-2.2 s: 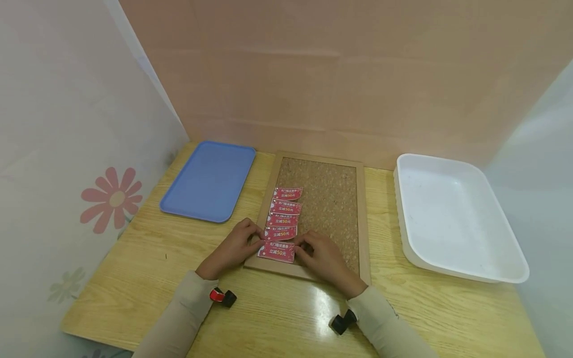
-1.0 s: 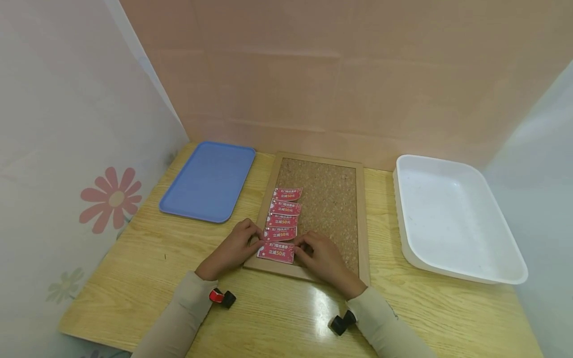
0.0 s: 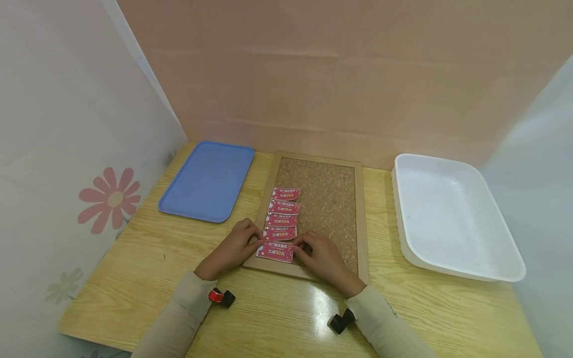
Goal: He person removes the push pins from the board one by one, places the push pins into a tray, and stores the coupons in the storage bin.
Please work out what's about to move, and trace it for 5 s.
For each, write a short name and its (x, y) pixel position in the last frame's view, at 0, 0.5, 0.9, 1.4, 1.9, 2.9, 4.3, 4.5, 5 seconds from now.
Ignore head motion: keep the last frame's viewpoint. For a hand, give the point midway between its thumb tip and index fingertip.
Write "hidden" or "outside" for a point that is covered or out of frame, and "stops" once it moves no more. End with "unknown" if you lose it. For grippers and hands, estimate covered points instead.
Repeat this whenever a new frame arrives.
pink coupon: (276, 252) (275, 251) (276, 252) (275, 252) (276, 251) (280, 248) (317, 232) (325, 230) (342, 226)
small metal push pin: (263, 241) (263, 241) (263, 242) (263, 242) (263, 241) (262, 237) (260, 219) (258, 217) (250, 213)
left hand: (266, 245) (265, 245) (265, 246) (265, 246) (265, 246) (264, 242) (263, 223) (260, 221) (252, 217)
right hand: (296, 251) (296, 251) (296, 251) (296, 250) (296, 250) (301, 247) (344, 231) (352, 229) (372, 226)

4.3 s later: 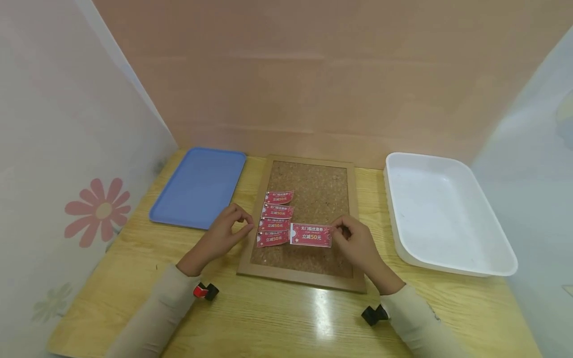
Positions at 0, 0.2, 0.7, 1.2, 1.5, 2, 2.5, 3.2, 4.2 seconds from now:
pink coupon: (311, 235) (319, 232) (336, 228) (358, 224) (366, 223) (386, 225) (403, 222) (418, 226) (426, 234)
small metal push pin: (252, 224) (250, 222) (242, 219) (234, 214) (228, 211) (218, 211) (216, 211) (213, 210) (211, 216)
left hand: (256, 228) (253, 226) (245, 222) (235, 218) (228, 215) (218, 214) (215, 214) (212, 214) (212, 218)
right hand: (337, 233) (345, 231) (364, 226) (387, 223) (395, 222) (414, 224) (434, 225) (450, 230) (459, 240)

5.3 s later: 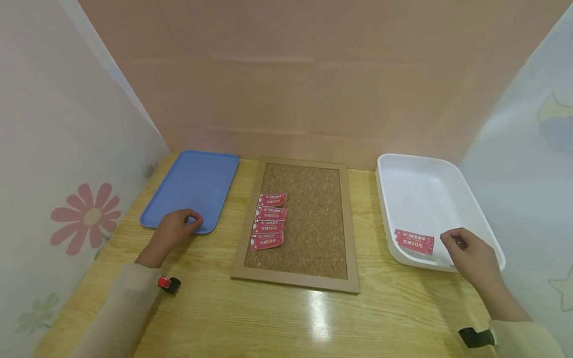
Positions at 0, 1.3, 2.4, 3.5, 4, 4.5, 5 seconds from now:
left hand: (202, 224) (254, 224) (261, 231) (255, 237) stops
right hand: (453, 240) (378, 225) (309, 226) (289, 236) (287, 240) stops

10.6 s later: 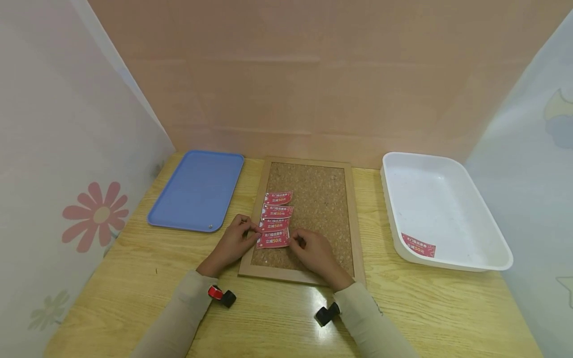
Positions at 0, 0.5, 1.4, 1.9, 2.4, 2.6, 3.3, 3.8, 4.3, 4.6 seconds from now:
pink coupon: (273, 240) (273, 239) (275, 238) (280, 232) (322, 222) (346, 220) (417, 216) (430, 222) (428, 230) (428, 231)
small metal push pin: (261, 233) (261, 233) (261, 231) (256, 228) (248, 221) (235, 218) (206, 209) (201, 208) (199, 211) (200, 213)
left hand: (264, 235) (263, 236) (263, 234) (257, 229) (247, 223) (236, 220) (205, 210) (200, 210) (199, 213) (199, 216)
right hand: (292, 245) (292, 245) (294, 243) (302, 238) (345, 231) (373, 229) (449, 228) (464, 234) (459, 241) (459, 241)

